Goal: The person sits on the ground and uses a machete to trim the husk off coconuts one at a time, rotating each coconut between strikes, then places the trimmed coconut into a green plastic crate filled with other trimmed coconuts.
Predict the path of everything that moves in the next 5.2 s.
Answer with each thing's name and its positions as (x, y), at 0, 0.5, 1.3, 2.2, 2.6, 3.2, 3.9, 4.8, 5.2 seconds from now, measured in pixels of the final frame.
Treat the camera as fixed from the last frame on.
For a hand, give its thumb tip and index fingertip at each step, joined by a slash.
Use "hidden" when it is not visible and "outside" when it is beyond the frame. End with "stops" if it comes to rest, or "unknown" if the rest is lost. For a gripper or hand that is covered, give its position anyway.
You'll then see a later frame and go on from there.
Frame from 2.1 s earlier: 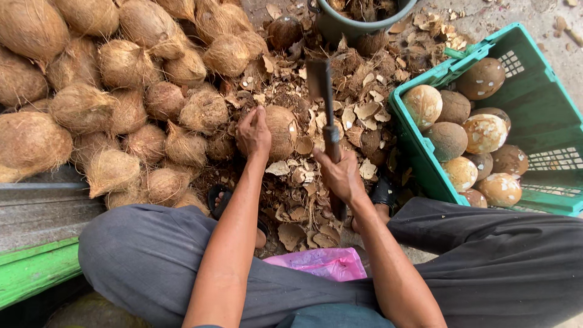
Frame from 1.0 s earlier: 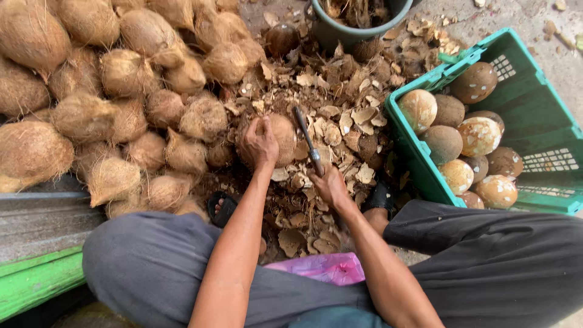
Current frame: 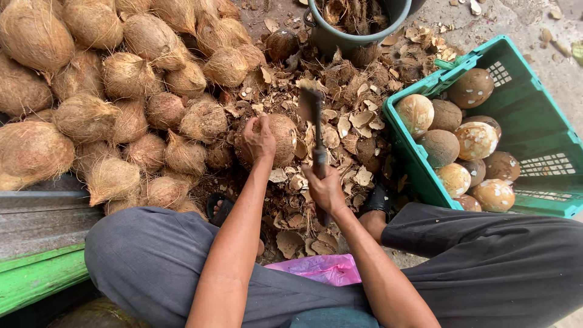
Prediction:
machete with a wooden handle: (319, 146) (309, 153) (309, 153) (328, 135) (312, 142) (313, 152) (337, 136) (313, 157) (321, 141)
left hand: (263, 115)/(262, 121) (266, 115)/(261, 121) (270, 125)/(257, 124) (265, 124)/(260, 128) (260, 125)/(252, 129) (275, 135)/(257, 120) (260, 120)/(258, 128) (265, 124)/(263, 130) (259, 125)/(259, 132)

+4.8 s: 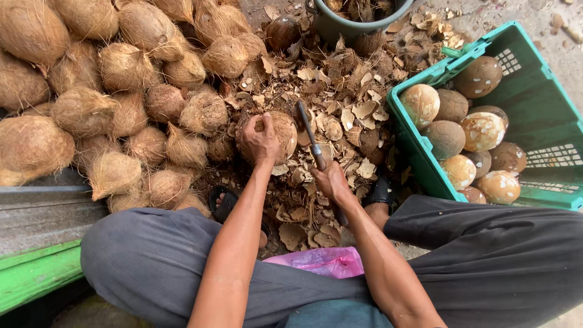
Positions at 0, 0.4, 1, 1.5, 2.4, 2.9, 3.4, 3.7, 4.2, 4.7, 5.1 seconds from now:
machete with a wooden handle: (315, 149) (323, 133) (302, 155) (315, 146) (330, 121) (329, 139) (307, 146) (307, 148) (314, 145) (311, 139) (303, 137)
left hand: (266, 115)/(264, 122) (260, 117)/(260, 124) (259, 118)/(260, 125) (264, 119)/(260, 126) (262, 113)/(259, 120) (265, 113)/(262, 119) (269, 113)/(263, 118) (271, 118)/(265, 121) (253, 118)/(253, 126) (257, 117)/(251, 117) (256, 118)/(250, 119)
right hand: (308, 167)/(313, 172) (308, 158)/(315, 169) (296, 166)/(307, 179) (305, 162)/(311, 172) (313, 155)/(320, 168) (306, 156)/(314, 173) (303, 158)/(313, 173) (307, 163)/(315, 175) (306, 162)/(321, 174) (300, 160)/(312, 173) (293, 161)/(307, 174)

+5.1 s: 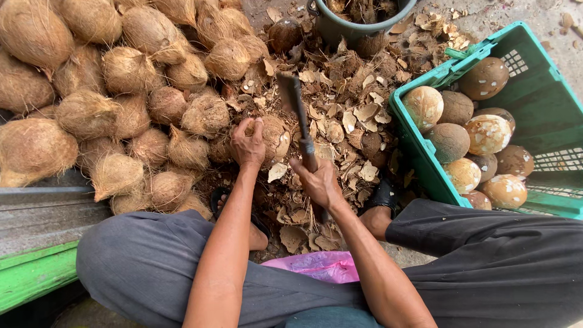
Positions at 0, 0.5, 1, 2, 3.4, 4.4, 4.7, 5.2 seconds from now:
machete with a wooden handle: (305, 139) (298, 145) (307, 156) (332, 143) (320, 147) (332, 136) (306, 147) (321, 142)
left hand: (258, 120)/(253, 120) (260, 122)/(252, 122) (274, 126)/(254, 117) (265, 118)/(258, 123) (261, 118)/(261, 120) (260, 120)/(262, 125) stops
right hand: (295, 163)/(309, 176) (296, 164)/(307, 178) (299, 176)/(309, 185) (303, 162)/(315, 176) (311, 164)/(321, 175) (309, 161)/(319, 175) (299, 169)/(313, 182) (314, 160)/(321, 170)

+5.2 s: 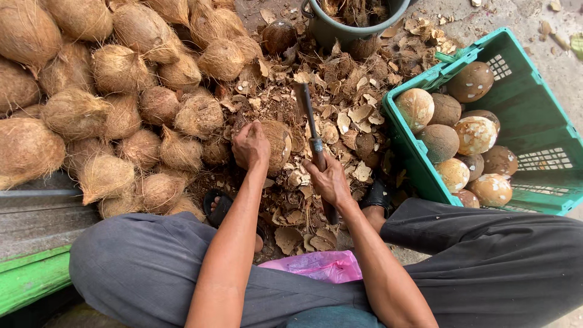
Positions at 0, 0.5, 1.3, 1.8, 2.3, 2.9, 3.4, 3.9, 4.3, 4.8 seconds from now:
machete with a wooden handle: (315, 143) (316, 144) (302, 163) (293, 162) (370, 131) (351, 131) (287, 157) (333, 131) (318, 137) (342, 121)
round brown coconut with chipped shell: (265, 146) (265, 145) (262, 147) (254, 148) (257, 141) (250, 141) (240, 144) (263, 141) stops
left hand: (256, 122)/(255, 126) (258, 122)/(259, 128) (259, 121)/(254, 125) (272, 132)/(239, 123) (261, 137)/(247, 115) (246, 141)/(231, 123) (226, 146)/(221, 131) (269, 134)/(253, 117) (253, 115)/(248, 120) (251, 118)/(250, 122)
right hand: (308, 162)/(314, 171) (300, 167)/(313, 182) (294, 177)/(303, 187) (289, 182)/(299, 187) (347, 143)/(350, 151) (342, 145)/(348, 153) (288, 171)/(292, 175) (326, 151)/(331, 154) (311, 160)/(320, 167) (313, 152)/(317, 163)

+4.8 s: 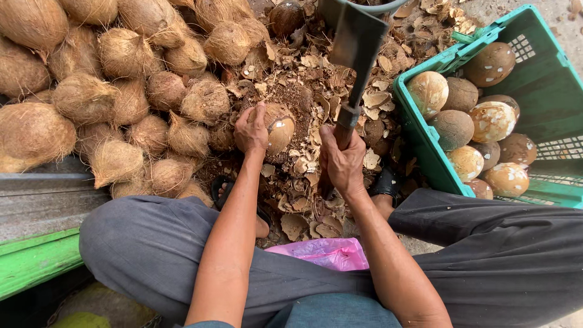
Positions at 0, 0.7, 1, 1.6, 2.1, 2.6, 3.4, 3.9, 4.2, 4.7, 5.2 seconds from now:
machete with a wooden handle: (351, 108) (309, 131) (311, 144) (313, 136) (324, 122) (321, 120) (329, 124) (339, 119) (307, 133) (313, 138) (311, 141)
left hand: (258, 105)/(257, 110) (260, 107)/(256, 112) (263, 107)/(254, 110) (264, 102)/(252, 105) (264, 101)/(252, 107) (265, 107)/(255, 113) (265, 101)/(261, 108) (263, 103)/(256, 109) (261, 102)/(255, 108) (275, 113)/(251, 109) (265, 104)/(254, 109)
right hand: (320, 139)/(325, 151) (301, 150)/(314, 164) (305, 159)/(309, 165) (307, 152)/(321, 165) (311, 150)/(323, 163) (309, 147)/(316, 161) (313, 149)/(321, 161) (308, 143)/(315, 158) (297, 155)/(309, 169) (305, 157)/(315, 163) (305, 156)/(315, 163)

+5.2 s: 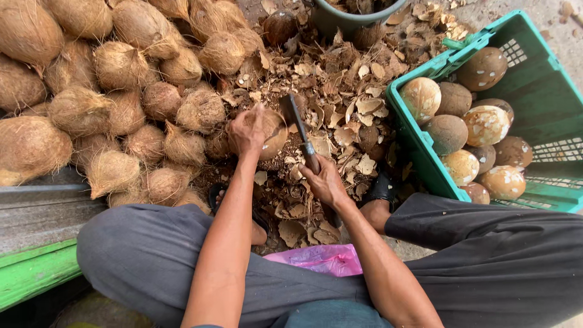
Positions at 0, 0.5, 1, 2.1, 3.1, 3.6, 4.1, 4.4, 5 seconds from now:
machete with a wooden handle: (307, 147) (305, 140) (303, 138) (301, 144) (299, 145) (304, 135) (300, 147) (310, 144) (307, 151)
left hand: (261, 110)/(251, 114) (257, 108)/(252, 118) (257, 111)/(251, 119) (272, 116)/(259, 111) (255, 114)/(250, 119) (255, 117)/(249, 121) (253, 110)/(249, 116) (258, 117)/(250, 120) (260, 114)/(255, 116)
right hand: (301, 161)/(312, 168) (297, 157)/(308, 172) (294, 158)/(306, 173) (293, 165)/(305, 173) (292, 163)/(303, 175) (296, 157)/(310, 171) (294, 163)/(307, 173) (297, 158)/(308, 170) (297, 172)/(303, 180)

